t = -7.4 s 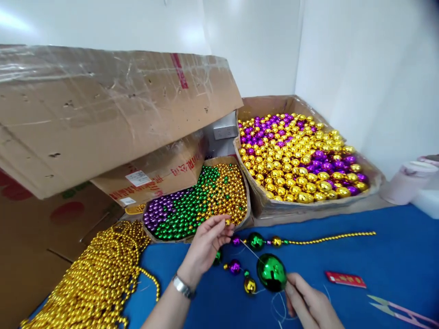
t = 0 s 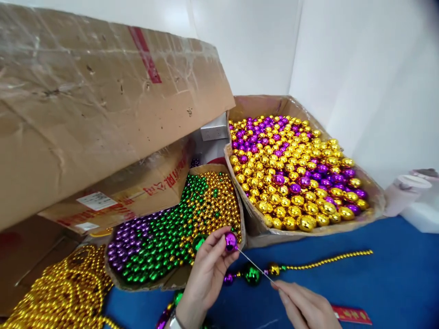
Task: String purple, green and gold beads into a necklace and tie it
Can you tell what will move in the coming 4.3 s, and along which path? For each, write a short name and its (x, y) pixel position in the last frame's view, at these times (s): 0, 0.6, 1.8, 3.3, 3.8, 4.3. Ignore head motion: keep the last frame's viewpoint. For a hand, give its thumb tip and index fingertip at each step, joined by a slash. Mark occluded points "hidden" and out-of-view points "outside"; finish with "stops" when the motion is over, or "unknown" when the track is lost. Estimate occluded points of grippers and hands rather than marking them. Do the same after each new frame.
long threading needle: hidden (236, 276) (209, 325) (229, 316) hidden hidden
purple bead: (231, 241) (215, 260) (178, 291) (208, 305) hidden hidden
left hand: (226, 237)/(228, 228) (212, 261)/(216, 247) (170, 286)/(177, 274) (208, 303)/(204, 286) (181, 239)/(183, 238) (196, 246)/(202, 241)

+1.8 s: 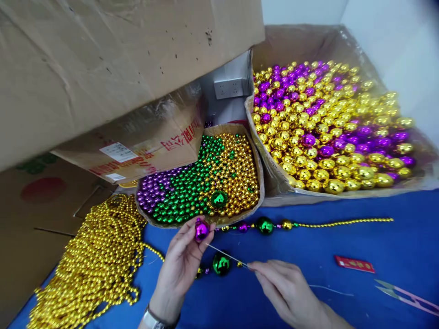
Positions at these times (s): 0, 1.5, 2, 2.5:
long threading needle: (228, 256) (247, 252) hidden hidden
purple bead: (202, 230) (230, 242) hidden hidden
left hand: (194, 226)/(199, 218) (231, 241)/(225, 229) (198, 192)/(201, 192) (216, 197)/(221, 194)
right hand: (263, 278)/(248, 271) (265, 267)/(253, 261) unknown

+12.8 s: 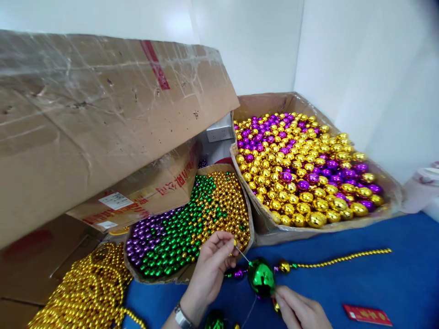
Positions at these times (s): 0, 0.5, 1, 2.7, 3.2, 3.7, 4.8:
beaded necklace strand: (247, 271) (266, 265) (280, 291) (246, 307) (230, 321) outside (244, 297)
long threading needle: hidden hidden (291, 271) (426, 249) (367, 252) (372, 260) (419, 254)
large green bead: (217, 322) (217, 322) (217, 322) (217, 322) (217, 322) (217, 322) outside
large green bead: hidden hidden (293, 307) outside stops
left hand: (234, 242)/(233, 240) (269, 281)/(276, 287) (292, 254)/(298, 258) unknown

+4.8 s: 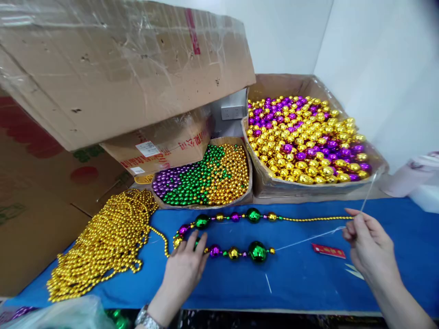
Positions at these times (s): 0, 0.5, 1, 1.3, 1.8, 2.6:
beaded necklace strand: (235, 218) (235, 217) (234, 216) (235, 216) (235, 215) (218, 214)
long threading needle: (368, 195) (373, 193) (373, 192) (382, 189) (364, 200) (310, 220)
purple bead: (215, 251) (215, 251) (214, 255) (217, 249) (219, 243) hidden
large green bead: (257, 252) (257, 250) (256, 250) (259, 243) (260, 237) (260, 237)
left hand: (204, 252)/(207, 236) (264, 266)/(263, 238) (261, 264)/(258, 235) (252, 254)/(255, 231) (247, 244)/(251, 224) (316, 177)/(310, 174)
right hand: (354, 215)/(347, 211) (359, 214)/(354, 212) (361, 212)/(354, 208) (368, 210)/(359, 205) (357, 218)/(347, 212) (315, 243)/(304, 237)

